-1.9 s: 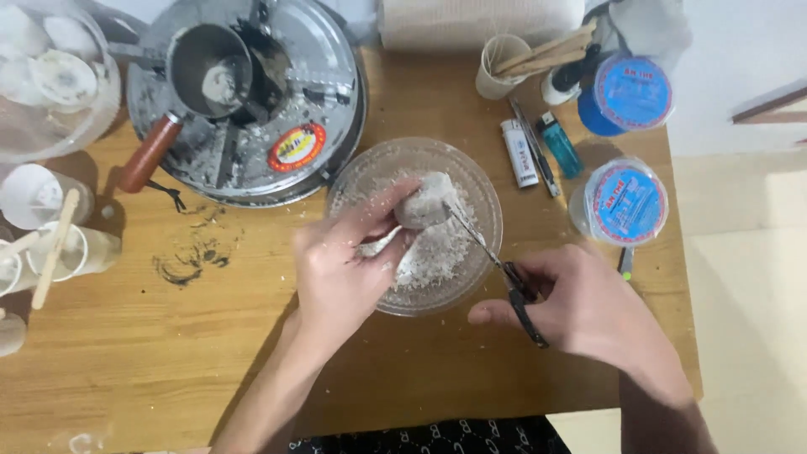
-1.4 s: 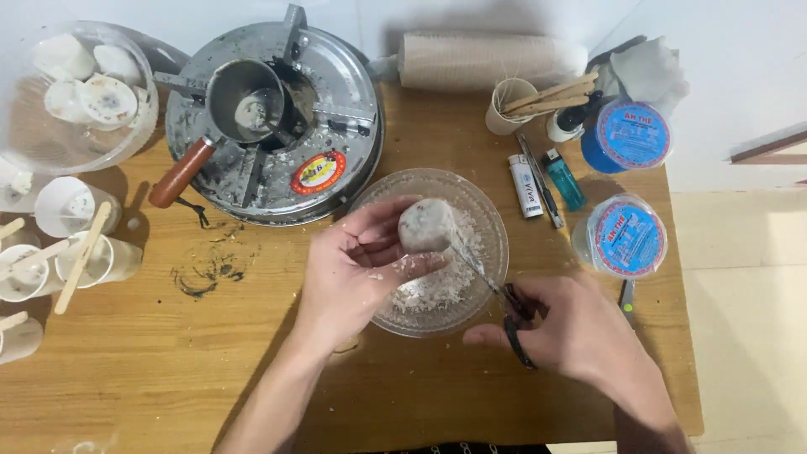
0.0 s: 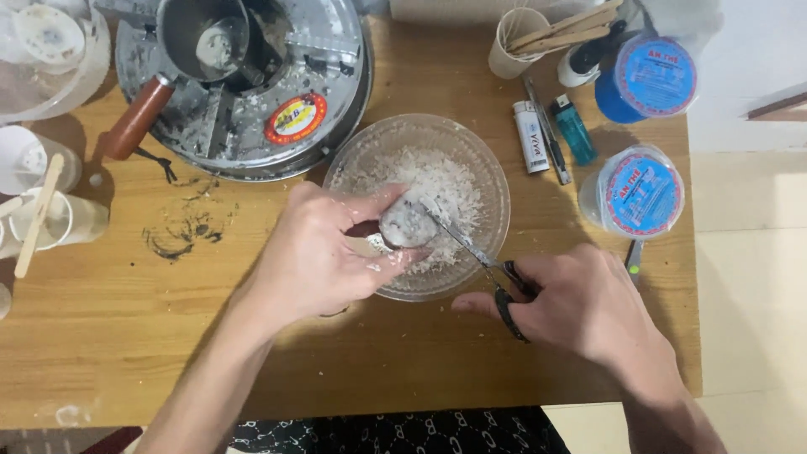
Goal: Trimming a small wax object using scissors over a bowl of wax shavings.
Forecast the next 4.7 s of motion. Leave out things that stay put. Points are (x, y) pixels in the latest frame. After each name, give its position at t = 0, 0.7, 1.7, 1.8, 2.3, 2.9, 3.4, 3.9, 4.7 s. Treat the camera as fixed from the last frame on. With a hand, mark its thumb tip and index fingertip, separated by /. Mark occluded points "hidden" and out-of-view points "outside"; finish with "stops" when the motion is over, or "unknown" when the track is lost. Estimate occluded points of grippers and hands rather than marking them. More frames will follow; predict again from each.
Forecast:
left hand: (412, 254)/(403, 189) (423, 258)/(410, 221) (428, 247)/(406, 179) (428, 245)/(405, 181) (427, 248)/(400, 184) (423, 250)/(399, 182) (429, 251)/(400, 191) (432, 244)/(398, 183) (433, 237)/(401, 192)
right hand: (467, 306)/(555, 305) (459, 304)/(543, 293) (461, 310)/(548, 293) (456, 305)/(540, 283) (462, 302)/(553, 298) (461, 307)/(556, 293) (463, 296)/(545, 290) (467, 292)/(561, 286) (455, 292)/(536, 287)

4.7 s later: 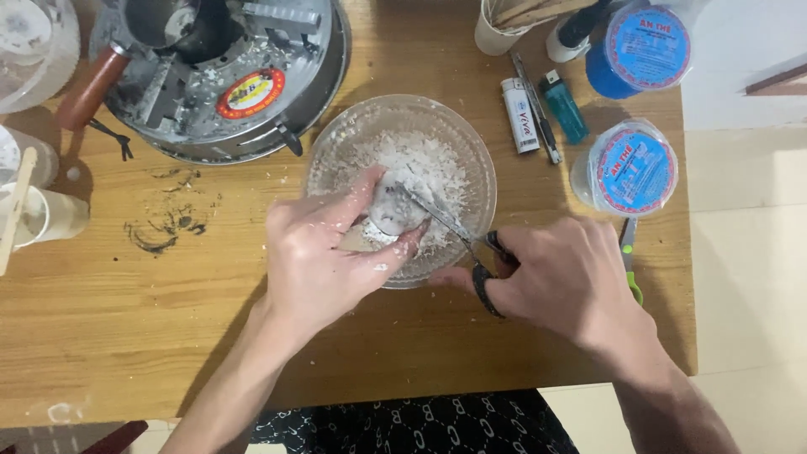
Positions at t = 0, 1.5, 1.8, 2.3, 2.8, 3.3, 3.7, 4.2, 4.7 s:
black-handled scissors: (468, 241) (468, 225) (456, 233) (463, 237) (464, 227) (449, 232) (467, 227) (458, 231) (484, 220)
right hand: (443, 276)/(525, 269) (433, 273)/(530, 271) (431, 270)/(517, 271) (426, 268)/(524, 276) (430, 280)/(523, 268) (425, 268)/(510, 278) (427, 275)/(532, 270) (432, 265)/(524, 271) (445, 266)/(552, 261)

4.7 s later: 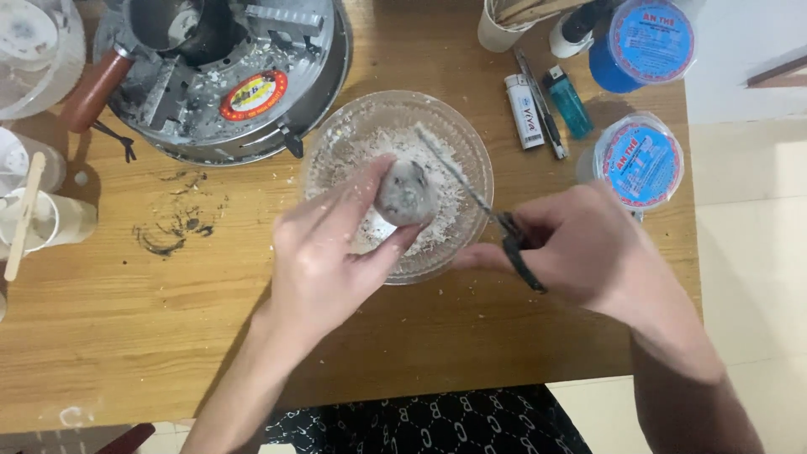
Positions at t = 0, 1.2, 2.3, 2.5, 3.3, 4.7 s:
small round grey-white wax piece: (406, 194) (394, 199) (391, 205) (388, 202) (386, 199) (383, 195)
black-handled scissors: (494, 217) (480, 228) (472, 233) stops
left hand: (416, 221)/(383, 168) (394, 232)/(383, 166) (396, 239)/(379, 172) (401, 237)/(378, 176) (400, 229)/(368, 165) (394, 225)/(355, 166)
right hand: (456, 263)/(564, 257) (459, 278)/(552, 256) (448, 293)/(548, 255) (454, 283)/(547, 259) (450, 278)/(553, 262) (448, 289)/(543, 258)

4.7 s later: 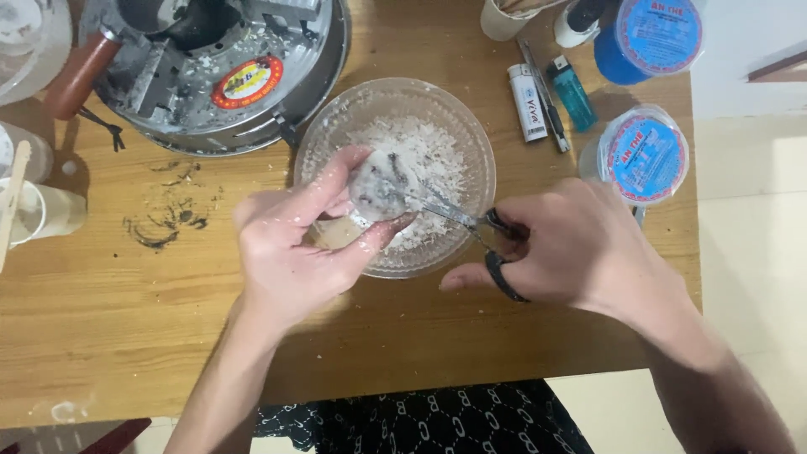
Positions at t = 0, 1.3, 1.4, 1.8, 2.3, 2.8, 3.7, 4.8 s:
small round grey-white wax piece: (382, 187) (399, 193) (398, 190) (397, 193) (369, 173) (380, 143) (385, 144) (405, 169)
black-handled scissors: (472, 223) (475, 215) (472, 214) (481, 220) (494, 210) (488, 178) (494, 182) (500, 198)
left hand: (393, 218)/(353, 156) (408, 217)/(370, 160) (402, 214)/(370, 158) (395, 220)/(358, 167) (374, 201)/(370, 137) (341, 115)/(426, 171) (410, 197)/(380, 108) (433, 204)/(405, 123)
right hand: (448, 284)/(546, 252) (451, 251)/(545, 245) (450, 254)/(541, 246) (455, 269)/(537, 268) (474, 288)/(554, 248) (466, 217)/(542, 203) (479, 222)/(554, 208) (478, 258)/(547, 237)

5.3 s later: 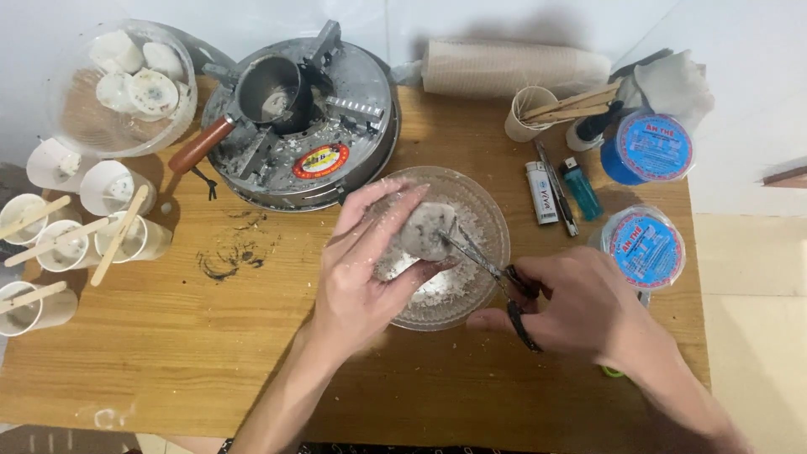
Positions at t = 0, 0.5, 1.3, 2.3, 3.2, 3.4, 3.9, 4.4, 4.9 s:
small round grey-white wax piece: (429, 232) (429, 227) (427, 228) (447, 257) (439, 252) (435, 250) (430, 248) (433, 256) (431, 255)
left hand: (446, 256)/(420, 192) (446, 251)/(423, 188) (438, 244)/(416, 194) (457, 275)/(438, 232) (451, 268)/(428, 227) (452, 260)/(427, 227) (447, 265)/(418, 223) (449, 273)/(423, 230) (448, 276)/(419, 233)
right hand: (472, 319)/(545, 308) (467, 321)/(535, 305) (457, 319)/(534, 325) (465, 317)/(545, 321) (472, 319)/(555, 316) (475, 320)/(561, 324) (470, 332)/(545, 326) stops

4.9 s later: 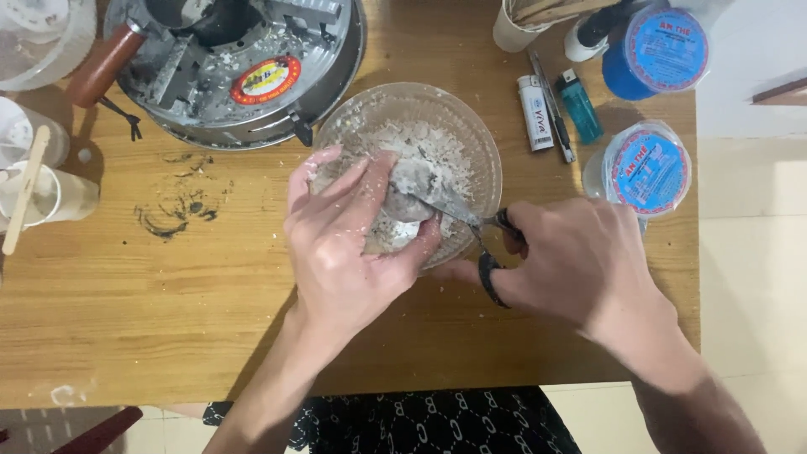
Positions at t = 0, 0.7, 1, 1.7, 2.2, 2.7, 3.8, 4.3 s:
black-handled scissors: (475, 222) (487, 236) (477, 220) (484, 222) (481, 218) (484, 214) stops
left hand: (432, 215)/(395, 163) (427, 206)/(398, 170) (435, 216)/(399, 169) (421, 219)/(393, 163) (428, 223)/(403, 168) (429, 219)/(397, 154) (444, 205)/(409, 163) (446, 201)/(420, 166)
right hand: (449, 271)/(539, 259) (455, 266)/(549, 267) (444, 272)/(533, 255) (462, 262)/(547, 264) (453, 250)/(545, 253) (455, 270)/(547, 250) (454, 256)/(538, 258) (470, 232)/(543, 251)

